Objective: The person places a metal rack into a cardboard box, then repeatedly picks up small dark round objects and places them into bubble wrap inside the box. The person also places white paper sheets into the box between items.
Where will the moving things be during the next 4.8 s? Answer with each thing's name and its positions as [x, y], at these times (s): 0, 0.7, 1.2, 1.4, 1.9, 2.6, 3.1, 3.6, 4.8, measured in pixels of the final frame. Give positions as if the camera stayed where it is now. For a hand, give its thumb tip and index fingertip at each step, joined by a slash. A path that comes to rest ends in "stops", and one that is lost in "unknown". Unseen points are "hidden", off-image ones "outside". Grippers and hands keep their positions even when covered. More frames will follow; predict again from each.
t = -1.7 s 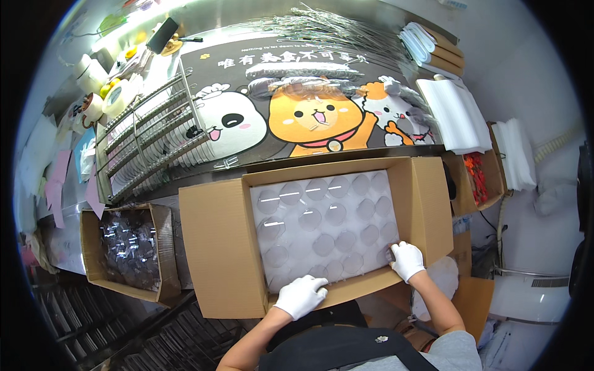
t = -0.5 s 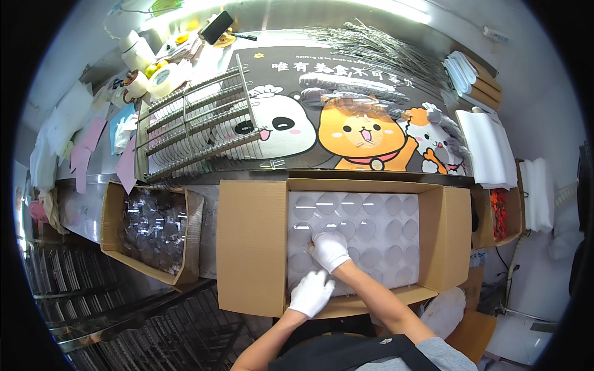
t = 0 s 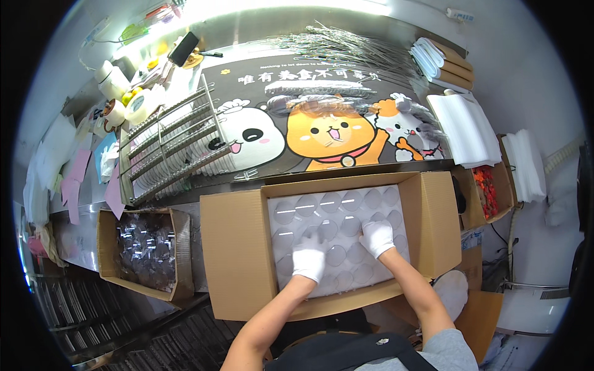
left hand: [320, 249]/[323, 242] [336, 282]/[331, 265] [324, 282]/[323, 279] [322, 286]/[317, 286] [369, 269]/[370, 257] [326, 248]/[326, 241] [320, 235]/[318, 228] [332, 245]/[334, 234] [305, 243]/[298, 234]
right hand: [362, 232]/[369, 229] [362, 272]/[366, 270] [393, 269]/[395, 270] [398, 271]/[401, 271] [374, 286]/[374, 284] [394, 268]/[395, 265] [379, 271]/[377, 266] [430, 183]/[431, 184] [455, 142]/[456, 141]

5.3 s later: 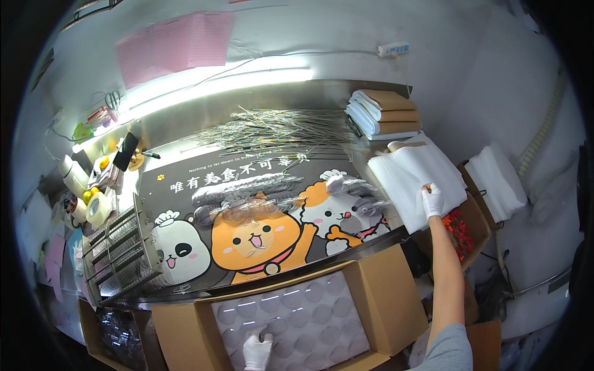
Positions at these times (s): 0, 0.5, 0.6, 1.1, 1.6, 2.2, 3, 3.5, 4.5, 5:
white foam sheet: [417, 183] [335, 305] [316, 323] [287, 326] [293, 327] stops
stack of dark round lenses: [247, 211] [247, 211] [247, 211] [247, 211] [245, 212] [255, 225] [267, 284] [241, 327] [261, 361] [281, 358]
left hand: [270, 334]/[262, 328] [271, 338]/[285, 332] [255, 349]/[262, 346] [274, 345]/[270, 330] [202, 232]/[194, 219] [234, 236]/[235, 237] [266, 273]/[265, 258] [239, 321]/[243, 307] [267, 355]/[272, 339] [284, 343]/[290, 337]
right hand: [417, 190]/[416, 190] [329, 318]/[321, 298] [320, 334]/[311, 312] [299, 318]/[297, 316] [302, 199]/[304, 197] [274, 198]/[283, 207] [317, 202]/[318, 180] [330, 319]/[333, 314] [278, 363]/[274, 344] [272, 311]/[269, 292]

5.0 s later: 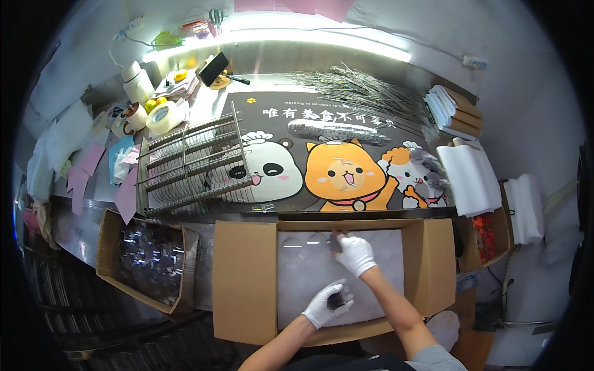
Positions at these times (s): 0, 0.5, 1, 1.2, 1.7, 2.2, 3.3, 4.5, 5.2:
stack of dark round lenses: [336, 300] [332, 290] [326, 317] [330, 307] [330, 284] [340, 267] [325, 326] hidden hidden
left hand: [338, 286]/[342, 282] [329, 278]/[333, 266] [331, 303]/[338, 298] [334, 294]/[338, 287] [335, 279]/[335, 273] [346, 278]/[346, 271] [331, 332]/[330, 323] [352, 293]/[351, 288] [332, 320]/[329, 309]
right hand: [333, 252]/[336, 233] [336, 293]/[337, 274] [355, 276]/[357, 256] [387, 270]/[397, 254] [338, 255]/[349, 235] [375, 273]/[383, 264] [319, 302]/[321, 283] [380, 317]/[382, 301] [377, 302]/[378, 296]

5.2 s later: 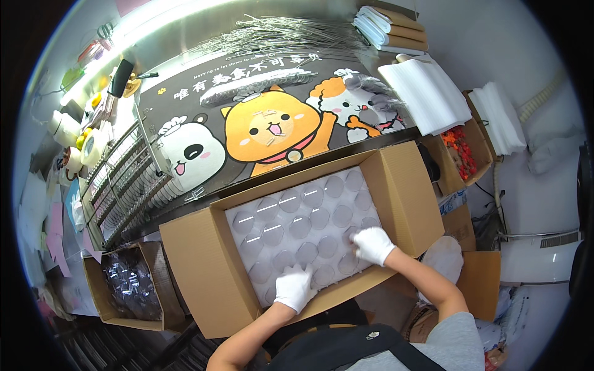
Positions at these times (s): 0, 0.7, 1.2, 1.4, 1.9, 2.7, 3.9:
white foam sheet: [426, 95] [426, 95] [426, 95] [426, 95] [425, 94] [418, 112] [310, 233]
left hand: [315, 284]/[308, 273] [328, 277]/[325, 268] [315, 233]/[312, 229] [322, 228]/[321, 221] [331, 235]/[333, 223] [344, 222]/[341, 205] [311, 217]/[315, 202]
right hand: [358, 252]/[357, 244] [356, 266]/[357, 266] [374, 259]/[375, 260] [387, 213]/[389, 210] [419, 119]/[421, 118] [395, 145]/[397, 145] [312, 81]/[311, 81]

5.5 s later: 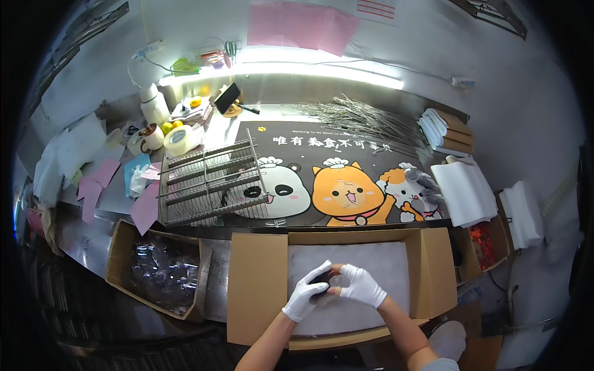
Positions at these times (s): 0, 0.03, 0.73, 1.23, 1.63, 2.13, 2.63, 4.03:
stack of dark round lenses: [321, 283] [322, 287] [327, 307] [335, 300] [333, 325] [341, 287] hidden [330, 315]
left hand: [326, 282]/[327, 260] [326, 288]/[328, 265] [327, 298]/[333, 289] [332, 293]/[336, 281] [337, 311]/[345, 307] [343, 287]/[342, 275] [327, 259]/[327, 254] [324, 303]/[331, 294]
right hand: [331, 288]/[328, 263] [330, 294]/[327, 270] [350, 266]/[350, 247] [340, 298]/[342, 280] [342, 288]/[341, 269] [348, 290]/[351, 276] [361, 267]/[364, 264] [331, 321]/[336, 301]

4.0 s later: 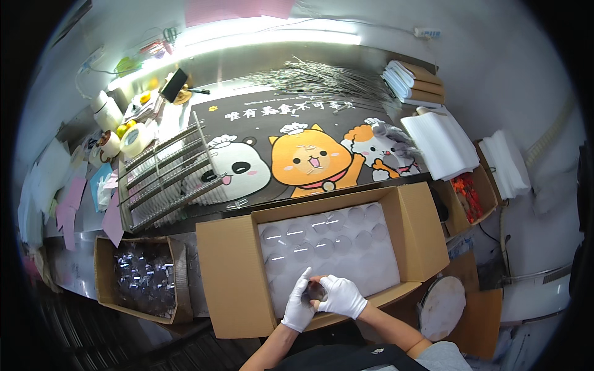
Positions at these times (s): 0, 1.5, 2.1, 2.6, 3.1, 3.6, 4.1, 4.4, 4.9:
white foam sheet: [442, 144] [442, 144] [442, 144] [442, 144] [442, 144] [438, 144] [433, 171] [379, 242] [330, 256]
stack of dark round lenses: [314, 292] [324, 300] hidden hidden hidden hidden hidden hidden hidden
left hand: [305, 280]/[311, 269] [322, 285]/[326, 277] [288, 278]/[292, 272] [313, 312]/[307, 308] [317, 224]/[316, 219] [339, 261]/[337, 250] [368, 247]/[371, 239] [314, 258]/[320, 254] [312, 268]/[306, 254]
right hand: [316, 298]/[317, 276] [324, 308]/[330, 285] [356, 302]/[352, 285] [376, 270]/[377, 269] [365, 230]/[366, 227] [430, 165]/[432, 167] [399, 211]/[400, 209] [364, 256]/[359, 235] [347, 247]/[344, 232]

